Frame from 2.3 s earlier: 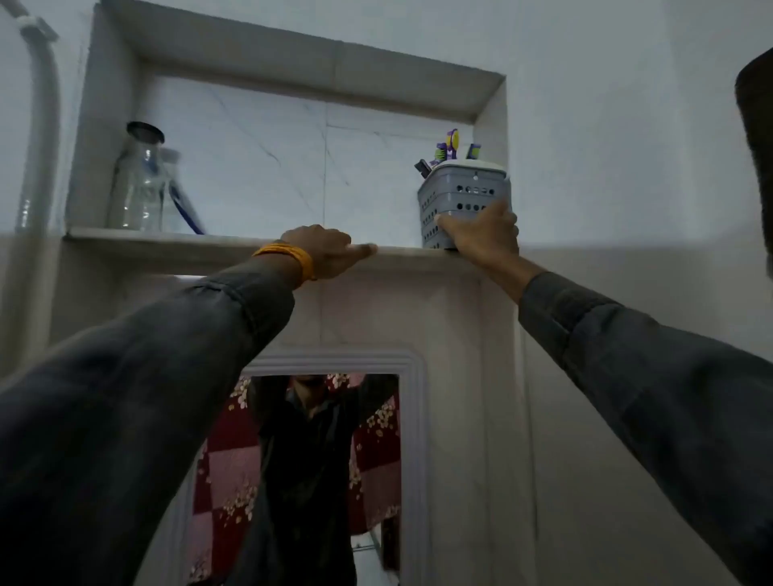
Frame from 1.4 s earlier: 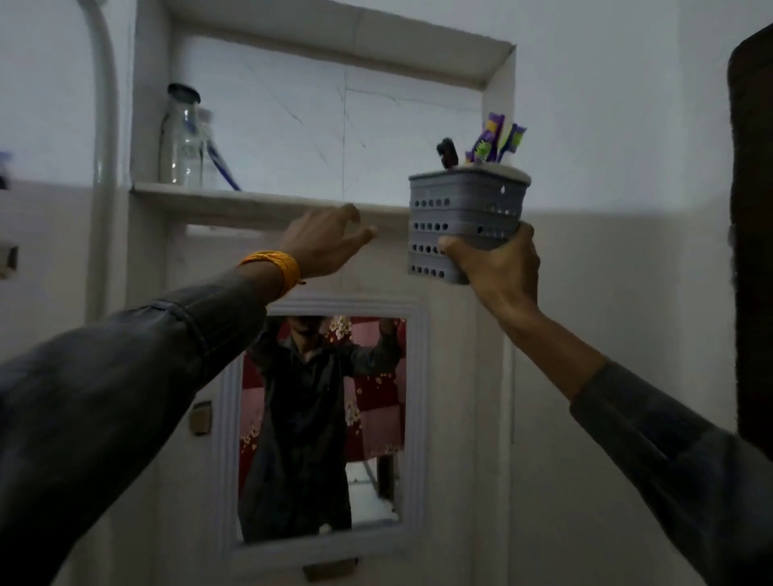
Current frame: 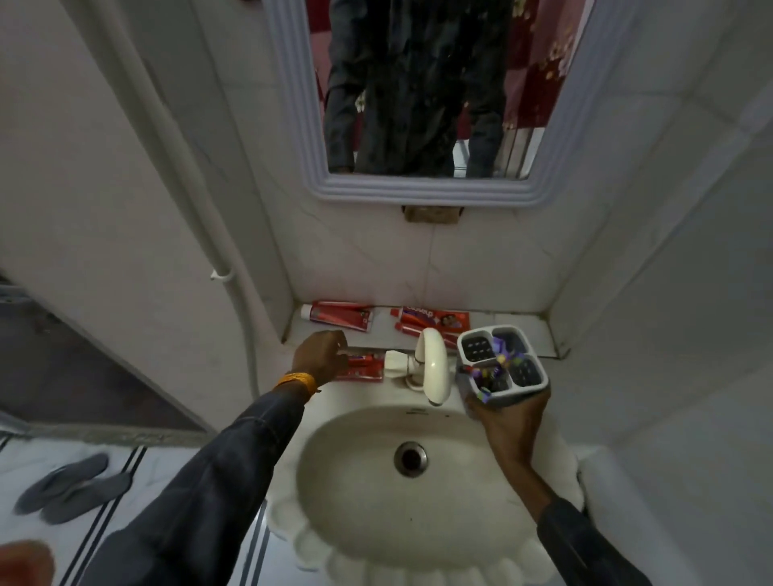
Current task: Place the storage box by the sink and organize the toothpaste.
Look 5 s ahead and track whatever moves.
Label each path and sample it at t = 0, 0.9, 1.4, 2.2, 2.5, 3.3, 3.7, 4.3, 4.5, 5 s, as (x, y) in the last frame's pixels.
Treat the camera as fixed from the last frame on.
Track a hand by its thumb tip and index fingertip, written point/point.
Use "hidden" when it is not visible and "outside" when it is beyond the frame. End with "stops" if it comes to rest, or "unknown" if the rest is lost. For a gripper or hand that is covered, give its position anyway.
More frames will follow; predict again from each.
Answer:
red toothpaste tube with white cap: (337, 317) (354, 330) (441, 280) (478, 347) (476, 347) hidden hidden hidden hidden hidden
large red toothpaste tube: (360, 372) (360, 372) (360, 372) (360, 372) (367, 376) (464, 291) (479, 351) (480, 351) (479, 351) hidden
red toothpaste tube with cartoon print: (431, 318) (431, 318) (431, 318) (431, 318) (431, 318) (431, 318) (431, 318) (431, 318) (441, 309) (451, 284)
left hand: (347, 359)/(343, 349) (360, 333)/(356, 313) (450, 282)/(437, 271) (384, 344)/(381, 342) (356, 388)/(360, 362) (462, 278)/(459, 267) (481, 347)/(486, 339) (409, 317)/(409, 316) (422, 310)/(419, 301) (431, 316)/(424, 297)

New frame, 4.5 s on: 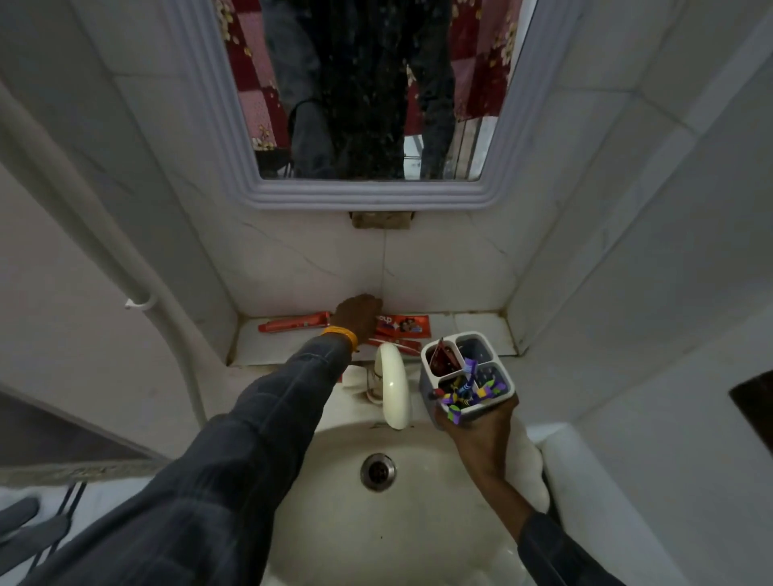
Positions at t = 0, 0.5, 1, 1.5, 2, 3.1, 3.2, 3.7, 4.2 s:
red toothpaste tube with cartoon print: (401, 324) (409, 295) (500, 315) (484, 345) (474, 348) (479, 353) (480, 354) (491, 348) (490, 353)
slim red toothpaste tube: (396, 343) (396, 343) hidden hidden hidden (395, 323) (387, 308) (465, 329) (466, 333)
left hand: (382, 319)/(378, 308) (391, 325)/(383, 304) (482, 321)/(479, 305) (471, 333)/(472, 326) (453, 339)/(453, 333) (388, 343)/(379, 330) (395, 321)/(385, 312) (461, 341)/(465, 324) (467, 349)/(471, 327)
right hand: (429, 404)/(485, 376) (431, 418)/(483, 381) (432, 412)/(485, 375) (430, 407)/(488, 374) (426, 411)/(479, 374) (435, 419)/(487, 383) stops

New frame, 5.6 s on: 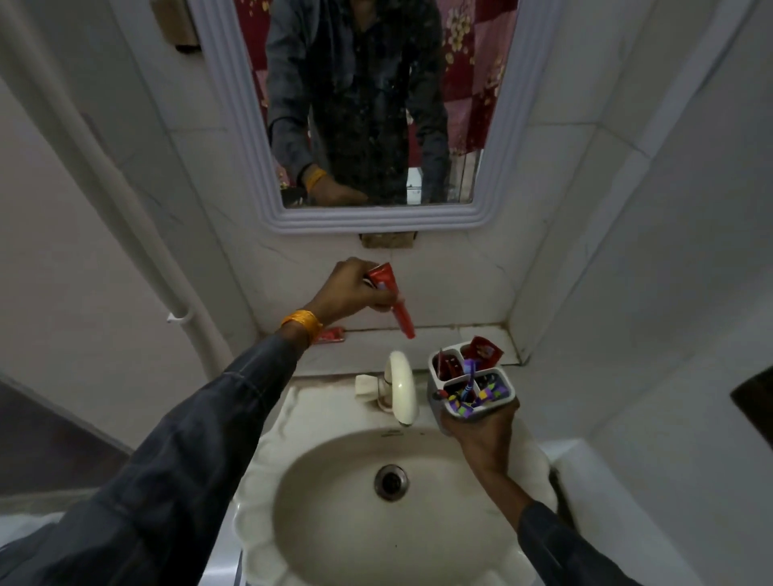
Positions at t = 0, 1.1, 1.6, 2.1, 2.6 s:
slim orange-red toothpaste tube: (326, 335) (333, 337) (347, 329) (495, 349) hidden
left hand: (397, 298)/(388, 293) (324, 347)/(325, 330) (357, 333)/(349, 329) (498, 359)/(491, 345) (453, 329)/(446, 319)
right hand: (435, 411)/(485, 382) (447, 420)/(499, 390) (441, 416)/(492, 386) stops

